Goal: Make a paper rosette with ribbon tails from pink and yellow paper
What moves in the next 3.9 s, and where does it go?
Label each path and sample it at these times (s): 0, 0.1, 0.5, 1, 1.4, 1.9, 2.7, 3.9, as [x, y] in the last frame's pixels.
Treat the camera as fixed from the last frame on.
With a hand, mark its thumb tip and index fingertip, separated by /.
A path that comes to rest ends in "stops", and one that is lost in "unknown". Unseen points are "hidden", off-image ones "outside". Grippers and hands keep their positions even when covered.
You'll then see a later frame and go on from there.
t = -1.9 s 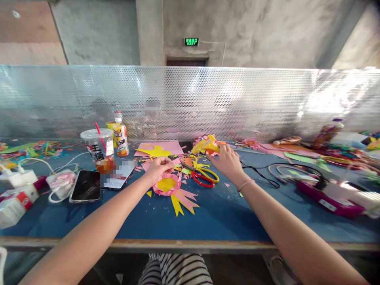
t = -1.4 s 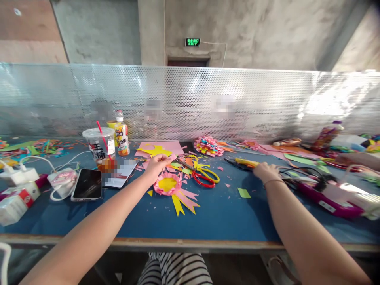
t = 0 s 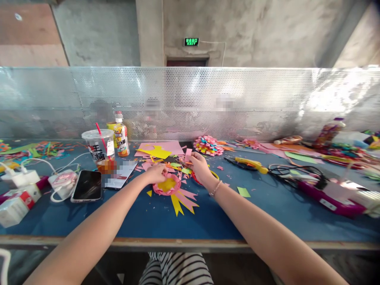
pink and yellow paper rosette: [167, 185] [168, 187] [169, 171] [169, 167] [168, 165] [168, 165] [167, 159] [166, 153]
small pink paper piece: [188, 155] [188, 155] [189, 152] [182, 160] hidden hidden hidden hidden
left hand: [164, 178]/[167, 175] [163, 177]/[167, 175] [168, 160]/[167, 156] [167, 155]/[164, 149] [166, 155]/[162, 149] [164, 154]/[161, 149] [160, 152]/[163, 144] [162, 157]/[159, 156]
right hand: [186, 155]/[188, 158] [186, 156]/[189, 158] [190, 153]/[190, 155] [182, 163]/[181, 161] [181, 166]/[180, 162] [182, 162]/[180, 161] [177, 165]/[175, 158] [177, 171]/[169, 161]

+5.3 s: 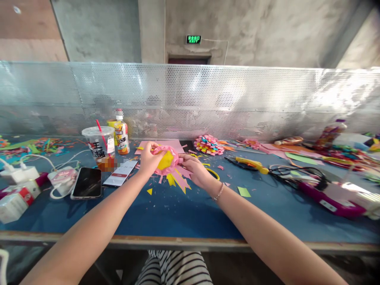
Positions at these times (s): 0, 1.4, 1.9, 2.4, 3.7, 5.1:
pink and yellow paper rosette: [166, 162] [192, 143] [175, 176] stops
wide pink paper strip: hidden hidden hidden [156, 167] [171, 160] [170, 158]
left hand: [165, 151]/[159, 148] [156, 163]/[156, 159] [159, 169]/[153, 162] [152, 162]/[154, 154] [172, 156]/[171, 158] [171, 155]/[171, 156]
right hand: [181, 164]/[174, 158] [195, 149]/[197, 145] [182, 166]/[181, 160] [184, 159]/[186, 161] [188, 155]/[182, 151] [183, 158]/[183, 157]

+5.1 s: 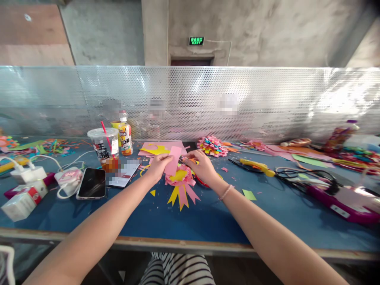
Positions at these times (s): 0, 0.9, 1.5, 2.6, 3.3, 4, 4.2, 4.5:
wide pink paper strip: [173, 160] [168, 157] [169, 160] [169, 161] [169, 160] [166, 153] [165, 152] [160, 149]
red-handled scissors: [201, 180] [201, 180] [201, 180] [201, 180] [201, 180] [199, 172] [198, 170] [196, 169]
left hand: [174, 157]/[175, 158] [170, 153]/[169, 154] [171, 155]/[170, 157] [170, 157]/[169, 158] [170, 156]/[170, 157] [166, 151]/[165, 155] stops
right hand: [186, 160]/[186, 158] [186, 165]/[183, 167] [193, 156]/[188, 156] [185, 160]/[187, 165] [211, 164]/[207, 162] unknown

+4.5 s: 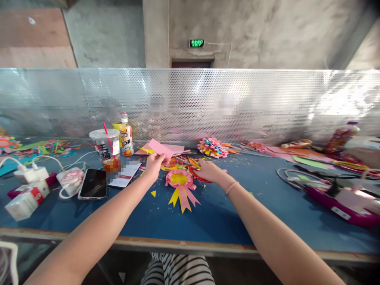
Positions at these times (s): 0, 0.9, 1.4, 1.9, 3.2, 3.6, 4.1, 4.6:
wide pink paper strip: [160, 150] [156, 145] [158, 144] [160, 145] [166, 147] [166, 147] [170, 149] [169, 150]
red-handled scissors: [197, 170] [195, 168] [191, 169] [188, 170] [188, 169] [187, 168] [189, 169] hidden
left hand: [166, 154]/[163, 155] [164, 151]/[162, 153] [166, 151]/[164, 153] [169, 152]/[167, 154] [171, 153]/[169, 157] [171, 153]/[169, 157] [176, 157]/[173, 160] [175, 157]/[171, 160]
right hand: [193, 169]/[197, 169] [191, 171]/[186, 171] [184, 168]/[187, 171] [181, 169]/[187, 171] [182, 170]/[183, 172] stops

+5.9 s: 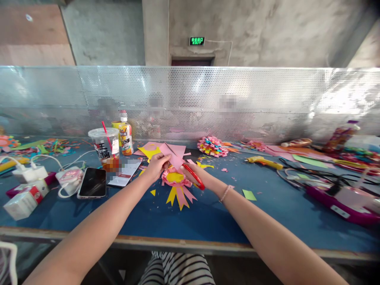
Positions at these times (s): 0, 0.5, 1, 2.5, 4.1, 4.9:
red-handled scissors: [189, 172] [189, 172] hidden [190, 166] [195, 163] [198, 175]
left hand: [173, 155]/[167, 161] [175, 158]/[170, 164] [176, 160]/[172, 165] [173, 158]/[171, 159] [176, 163]/[177, 161] [176, 160]/[172, 162]

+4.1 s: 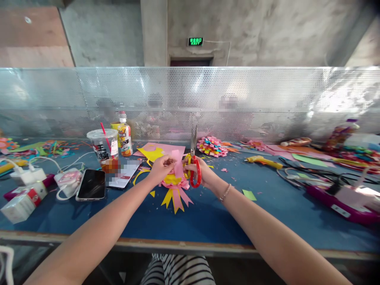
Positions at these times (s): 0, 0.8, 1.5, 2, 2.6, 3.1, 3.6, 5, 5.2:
yellow hot glue gun: [264, 162] [264, 162] [264, 162] [264, 162] [264, 162] [261, 160] [256, 147] [201, 147] [200, 148]
red-handled scissors: [194, 164] [198, 176] [201, 183] stops
left hand: [175, 164]/[176, 162] [175, 161]/[171, 163] [175, 164]/[173, 163] [180, 169]/[177, 168] [184, 168]/[179, 170] [183, 167]/[179, 169] [176, 162]/[172, 165] [175, 170]/[174, 172] [175, 170]/[175, 171]

